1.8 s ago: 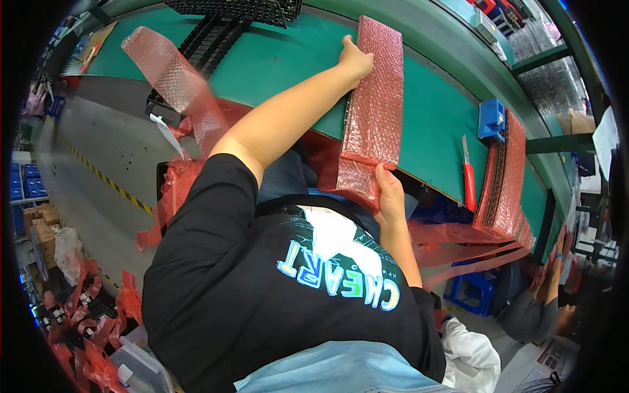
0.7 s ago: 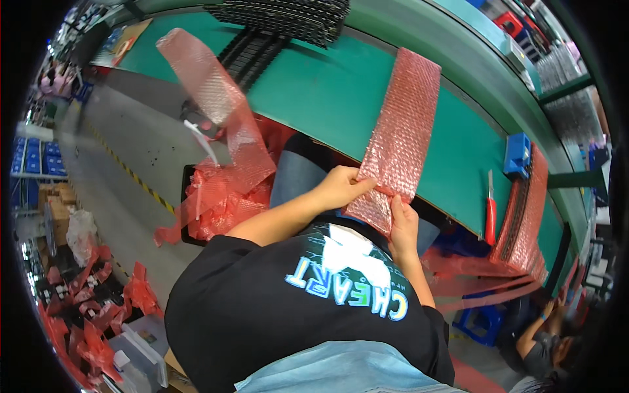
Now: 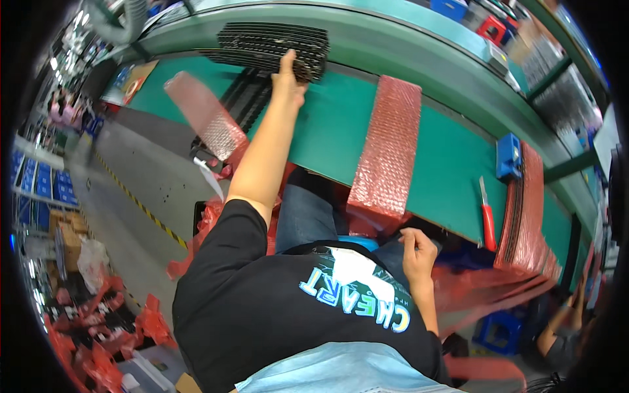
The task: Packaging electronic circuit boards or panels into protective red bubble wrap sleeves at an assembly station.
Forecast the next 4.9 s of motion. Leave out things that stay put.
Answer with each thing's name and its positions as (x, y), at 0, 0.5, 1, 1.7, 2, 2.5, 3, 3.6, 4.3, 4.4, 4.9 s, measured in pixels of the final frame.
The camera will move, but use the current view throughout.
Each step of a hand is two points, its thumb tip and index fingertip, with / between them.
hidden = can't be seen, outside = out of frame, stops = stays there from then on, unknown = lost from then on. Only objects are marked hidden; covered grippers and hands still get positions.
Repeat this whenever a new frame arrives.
black circuit board panel: (267, 62) (242, 93) (365, 158) (402, 143) (390, 144) stops
left hand: (289, 50)/(298, 56) (311, 164)/(292, 128) (340, 220)/(390, 179) (364, 194)/(358, 150) (360, 198)/(359, 164) (361, 197)/(359, 164) (362, 183)/(358, 157) (361, 180)/(361, 155) (362, 179)/(359, 152) (362, 179)/(358, 150) (365, 179)/(367, 154)
right hand: (409, 231)/(405, 231) (396, 226)/(395, 218) (400, 162)/(393, 147) (408, 150)/(415, 133) (400, 158)/(409, 154) (398, 159)/(417, 154) (398, 161)/(416, 155) (400, 161)/(416, 158) (398, 164)/(416, 163) (400, 162)/(418, 163) (399, 78)/(406, 83)

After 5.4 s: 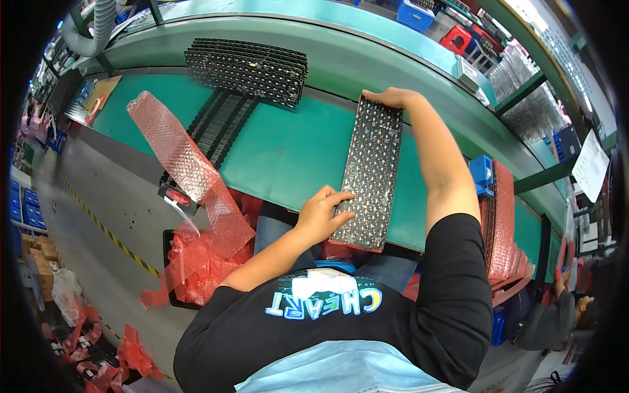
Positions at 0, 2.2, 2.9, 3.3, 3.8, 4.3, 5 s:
red bubble wrap bundle: hidden (378, 182) (375, 189) (383, 184) (376, 182) (378, 177) (343, 190)
left hand: (348, 217)/(349, 194) (337, 259)/(341, 248) (339, 265)/(348, 263) (344, 188)/(347, 210) (351, 229)/(350, 230) (354, 223)/(356, 224) (287, 226)/(294, 218)
right hand: (367, 95)/(383, 106) (361, 233)/(369, 220) (380, 279)/(373, 269) (396, 243)/(386, 235) (409, 191)/(393, 182) (404, 179)/(387, 169) (368, 204)/(367, 191)

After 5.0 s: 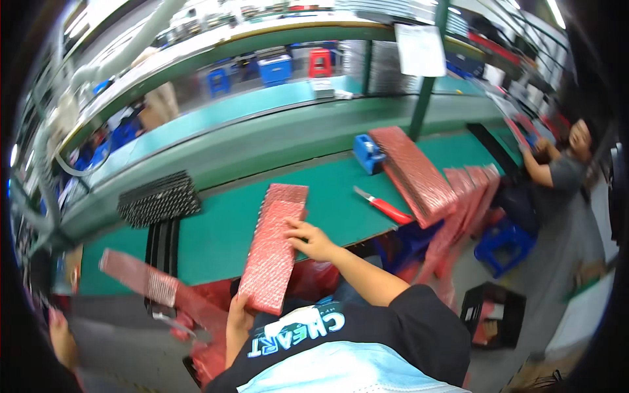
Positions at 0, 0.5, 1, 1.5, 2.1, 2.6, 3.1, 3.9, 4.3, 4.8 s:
red bubble wrap bundle: (273, 246) (275, 245) (274, 248) (271, 248) (265, 254) (269, 244) (269, 241) (285, 243) (287, 244) (291, 241)
left hand: (248, 295)/(252, 287) (259, 296)/(258, 285) (260, 297)/(258, 285) (258, 296)/(255, 286) (241, 290)/(241, 277) (230, 256)/(234, 254) (232, 253)/(213, 241) (285, 247)/(279, 229) stops
right hand: (291, 242)/(284, 233) (287, 248)/(280, 240) (338, 156)/(335, 140) (464, 50)/(461, 37) (316, 218)/(309, 209) (313, 226)/(308, 220) (313, 228)/(313, 226) (316, 236)/(316, 232) (417, 113)/(426, 99) (431, 65)/(423, 50)

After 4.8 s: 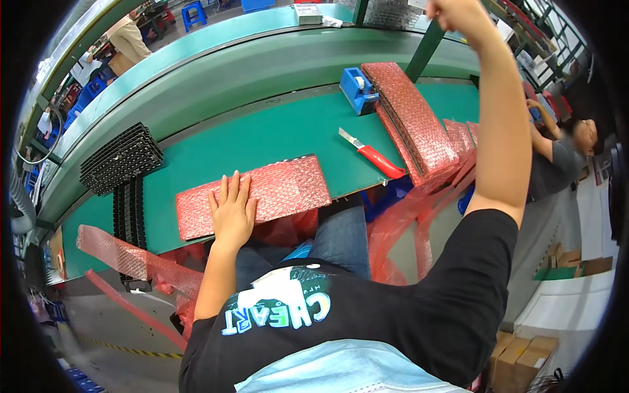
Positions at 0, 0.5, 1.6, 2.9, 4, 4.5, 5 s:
red bubble wrap bundle: (258, 195) (252, 200) (244, 207) (231, 210) (270, 186) (277, 194) (274, 192)
left hand: (251, 203)/(242, 182) (269, 210)/(254, 180) (285, 209)/(277, 185) (158, 219)/(152, 211) (315, 213)/(321, 204) (266, 239)/(249, 209) (285, 244)/(285, 215)
right hand: (436, 1)/outside (327, 174)/(330, 171) (314, 163)/(313, 159) (299, 218)/(273, 175) (336, 241)/(338, 230) (331, 239)/(329, 220) (330, 241)/(328, 223)

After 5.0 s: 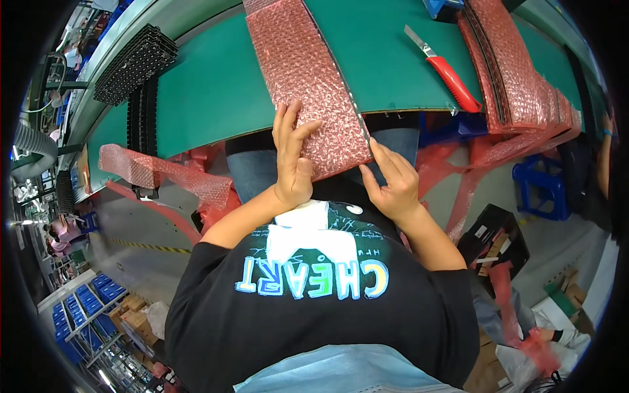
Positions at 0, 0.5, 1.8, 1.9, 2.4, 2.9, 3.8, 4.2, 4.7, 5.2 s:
red bubble wrap bundle: (309, 86) (306, 81) (310, 80) (310, 80) (318, 88) (308, 86) (309, 86) (310, 88) (300, 84) (296, 85)
left hand: (305, 160)/(317, 120) (357, 142)/(364, 140) (358, 150)/(360, 144) (359, 150)/(362, 143) (348, 110)/(361, 97) (277, 151)/(287, 151) (311, 155)/(317, 147) (312, 156)/(319, 147) (306, 148)/(312, 135) (278, 144)/(283, 139)
right hand: (369, 166)/(372, 143) (369, 166)/(375, 160) (367, 156)/(371, 157) (366, 155)/(370, 156) (378, 157)/(379, 157) (369, 152)/(369, 144) outside outside (319, 94)/(307, 91) (323, 135)/(316, 129)

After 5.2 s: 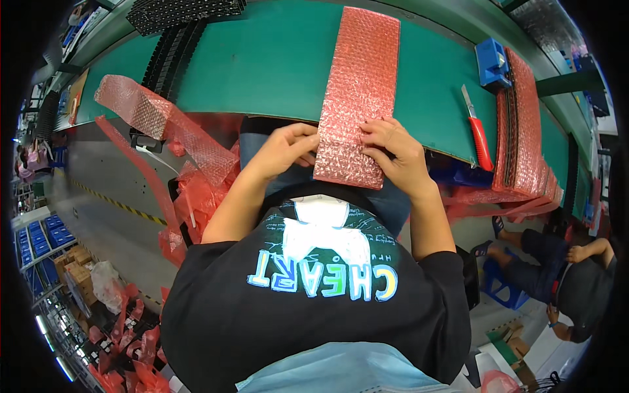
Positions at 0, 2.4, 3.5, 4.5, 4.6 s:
piece of clear tape: hidden hidden (347, 151) (359, 167) (361, 167)
left hand: (318, 142)/(321, 138) (342, 130)/(350, 122) (337, 129)/(356, 130) (351, 147)/(357, 146) (352, 148)/(358, 146)
right hand: (369, 150)/(366, 142) (494, 92)/(490, 93) (377, 154)/(350, 155) (383, 170)/(357, 177) (382, 164)/(361, 178)

